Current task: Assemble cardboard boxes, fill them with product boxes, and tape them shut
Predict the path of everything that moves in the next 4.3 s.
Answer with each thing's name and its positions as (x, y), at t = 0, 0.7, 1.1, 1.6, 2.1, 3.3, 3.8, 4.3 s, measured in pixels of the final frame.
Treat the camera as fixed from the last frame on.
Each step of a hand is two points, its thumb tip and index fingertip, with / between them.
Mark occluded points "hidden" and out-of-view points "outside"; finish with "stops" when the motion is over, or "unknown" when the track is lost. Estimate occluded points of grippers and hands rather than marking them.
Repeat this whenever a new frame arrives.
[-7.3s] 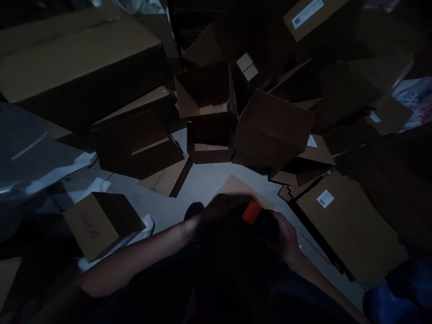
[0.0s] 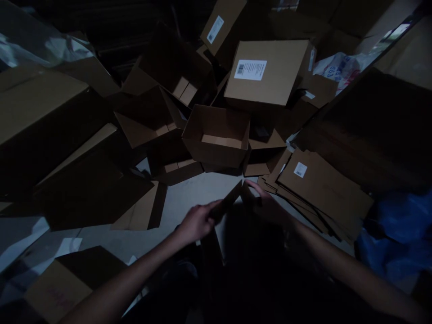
small cardboard box with white label: (229, 212) (227, 212) outside hidden (309, 188) (294, 238) (287, 221) (347, 211)
left hand: (213, 218)/(226, 198) (221, 184)/(223, 178) unknown

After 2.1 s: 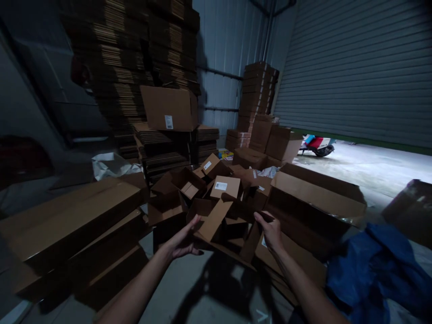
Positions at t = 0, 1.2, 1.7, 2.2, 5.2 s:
small cardboard box with white label: (231, 230) (229, 248) (228, 244) (234, 233) (213, 288)
left hand: (200, 217)/(208, 221) (216, 239)/(216, 234) (216, 248)/(212, 232) (212, 241)/(213, 227) (205, 273)/(195, 289)
right hand: (255, 214)/(254, 214) (237, 230)/(245, 206) (244, 226)/(245, 213) (253, 220)/(252, 220) unknown

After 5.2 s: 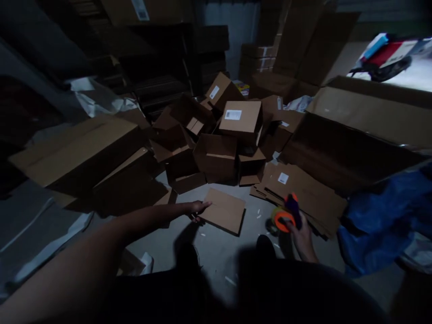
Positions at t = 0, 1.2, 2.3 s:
left hand: (215, 201)/(207, 211) (212, 202)/(211, 213) (209, 199)/(213, 202)

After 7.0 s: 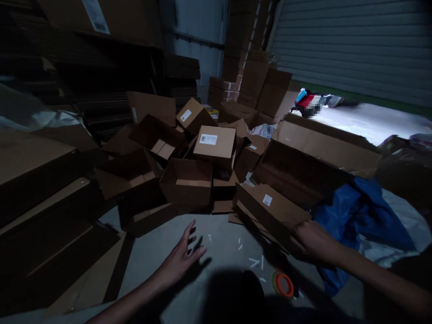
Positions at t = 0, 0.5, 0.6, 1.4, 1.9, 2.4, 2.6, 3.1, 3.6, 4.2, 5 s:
small cardboard box with white label: (273, 214) (251, 226) (246, 229) (200, 254) (198, 248) (201, 245) (200, 244) (200, 247) (204, 245) (196, 249) (195, 250)
orange and blue tape dispenser: (284, 283) (284, 283) (284, 283) (284, 283) (284, 283) (284, 283) (284, 283) (284, 283) (273, 267) (184, 248) (155, 266)
left hand: (202, 244)/(192, 220) (177, 237)/(161, 232) unknown

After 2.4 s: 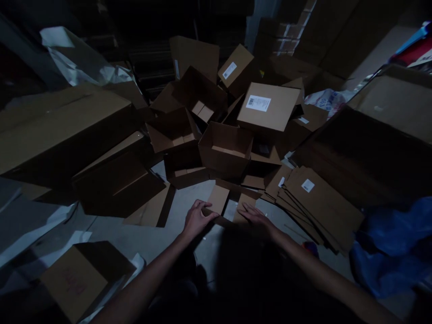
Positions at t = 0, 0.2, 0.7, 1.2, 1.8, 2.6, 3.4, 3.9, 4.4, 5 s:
orange and blue tape dispenser: (311, 248) (311, 248) (311, 248) (304, 251) (238, 211) (223, 213) (223, 213) (267, 230) (269, 231) (272, 236)
left hand: (216, 212)/(212, 202) (220, 208)/(201, 188) (222, 213)/(233, 202) (228, 228)/(234, 207) (215, 195)/(225, 201) (206, 195)/(203, 198) (212, 196)/(215, 203) (211, 196)/(213, 205) (211, 196)/(213, 204) (248, 237)/(253, 220)
right hand: (244, 224)/(238, 211) (239, 224)/(237, 212) (265, 231)/(264, 218) (311, 254)/(311, 256) (246, 225)/(245, 207) (244, 227)/(232, 208) (243, 223)/(230, 205) (279, 239)/(270, 223) (282, 241)/(272, 225) (281, 246)/(272, 229)

